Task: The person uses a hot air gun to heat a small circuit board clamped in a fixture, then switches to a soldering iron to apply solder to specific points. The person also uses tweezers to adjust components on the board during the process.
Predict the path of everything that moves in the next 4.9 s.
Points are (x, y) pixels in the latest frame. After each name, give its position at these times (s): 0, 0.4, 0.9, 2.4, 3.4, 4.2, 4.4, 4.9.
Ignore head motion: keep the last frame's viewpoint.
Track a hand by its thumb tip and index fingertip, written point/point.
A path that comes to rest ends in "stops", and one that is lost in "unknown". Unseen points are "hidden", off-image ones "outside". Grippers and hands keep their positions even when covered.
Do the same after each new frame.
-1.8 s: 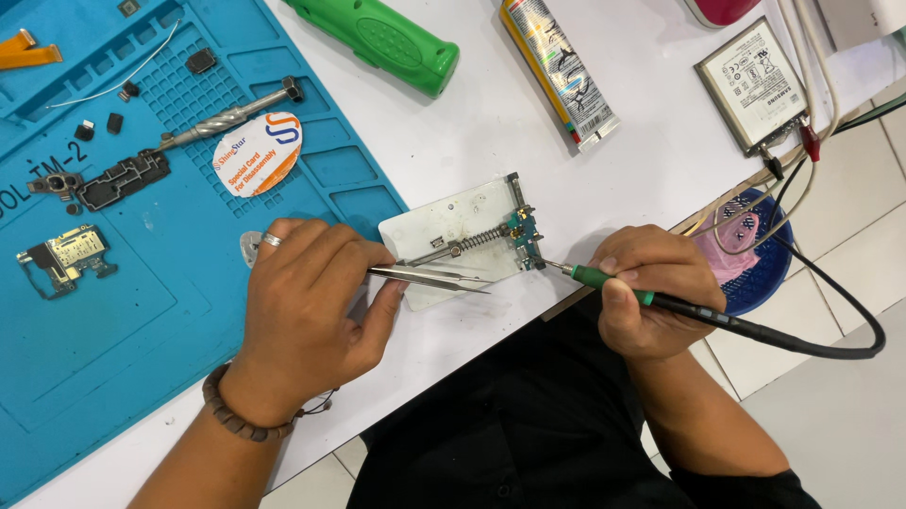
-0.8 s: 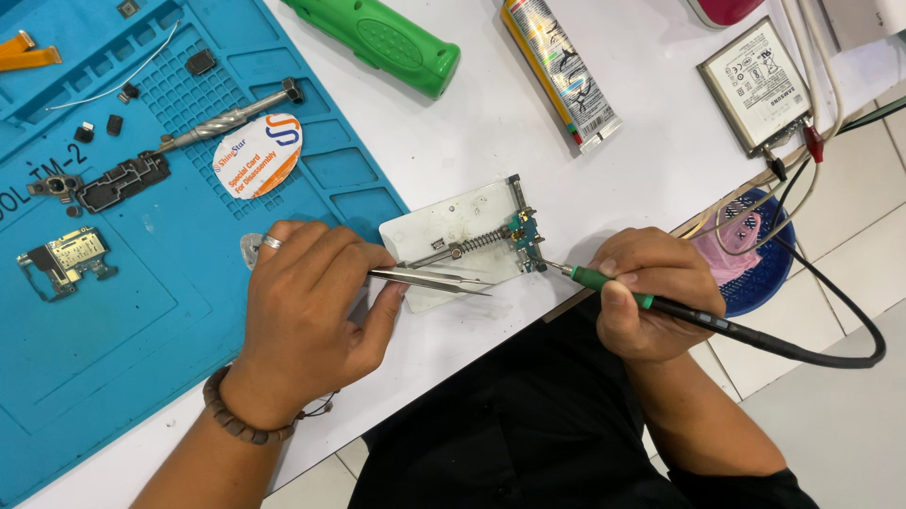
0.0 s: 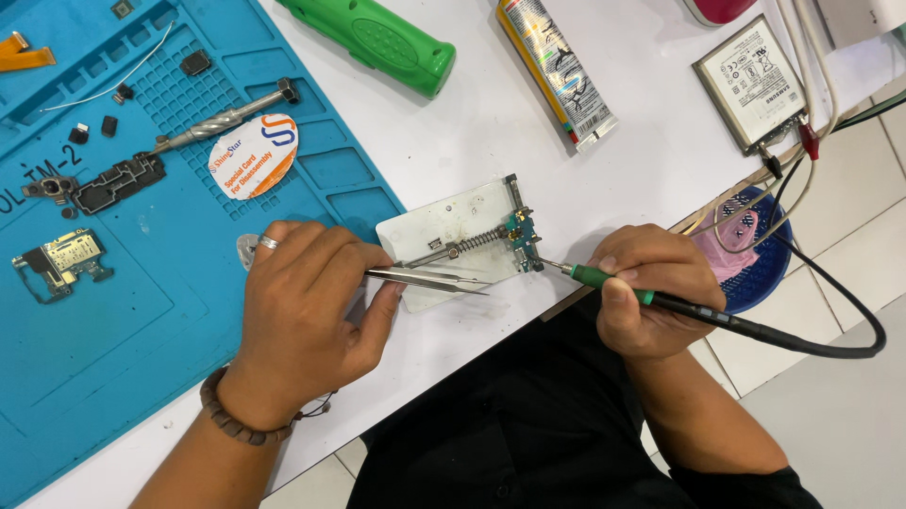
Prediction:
green and black soldering iron: (647, 297) (644, 297) (643, 297) (644, 294) (682, 264) (626, 234) (629, 235) (614, 247)
metal tweezers: (422, 279) (422, 279) (424, 277) (425, 275) (393, 248) (412, 267) (413, 266) (407, 272)
left hand: (397, 275)/(385, 271) (397, 276)/(386, 270) (398, 276)/(385, 270) (398, 280)/(386, 269) (365, 266)/(365, 259) (385, 301)/(407, 305) stops
right hand: (616, 278)/(626, 280) (615, 278)/(624, 278) (613, 278)/(623, 278) (612, 272)/(624, 276) (646, 264)/(665, 243) (591, 230)/(606, 208) (595, 229)/(611, 210) (578, 244)/(596, 223)

